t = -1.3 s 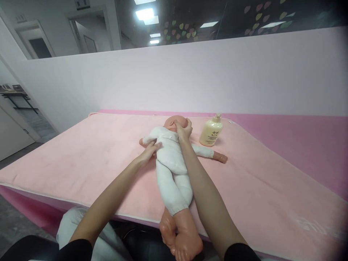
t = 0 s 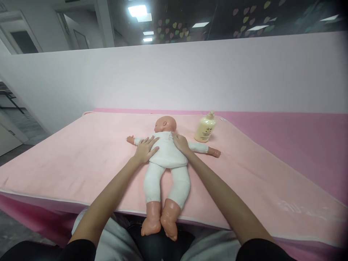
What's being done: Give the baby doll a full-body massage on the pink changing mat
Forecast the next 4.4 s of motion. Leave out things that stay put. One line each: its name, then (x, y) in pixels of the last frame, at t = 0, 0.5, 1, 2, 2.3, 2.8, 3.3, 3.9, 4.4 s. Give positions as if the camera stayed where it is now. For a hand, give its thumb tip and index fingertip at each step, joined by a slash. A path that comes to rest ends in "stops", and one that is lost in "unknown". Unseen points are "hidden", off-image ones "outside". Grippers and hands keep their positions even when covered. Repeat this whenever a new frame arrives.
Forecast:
right hand: (172, 132)/(170, 137) (179, 142)/(175, 137) stops

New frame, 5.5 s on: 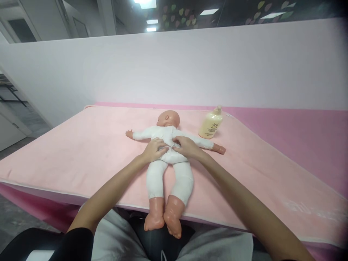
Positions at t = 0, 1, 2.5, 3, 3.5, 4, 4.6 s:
left hand: (169, 148)/(171, 150) (168, 141)/(166, 139) (160, 131)/(161, 130) (157, 131)/(158, 130) stops
right hand: (174, 147)/(172, 143) (175, 137)/(174, 135) (177, 131)/(176, 132) stops

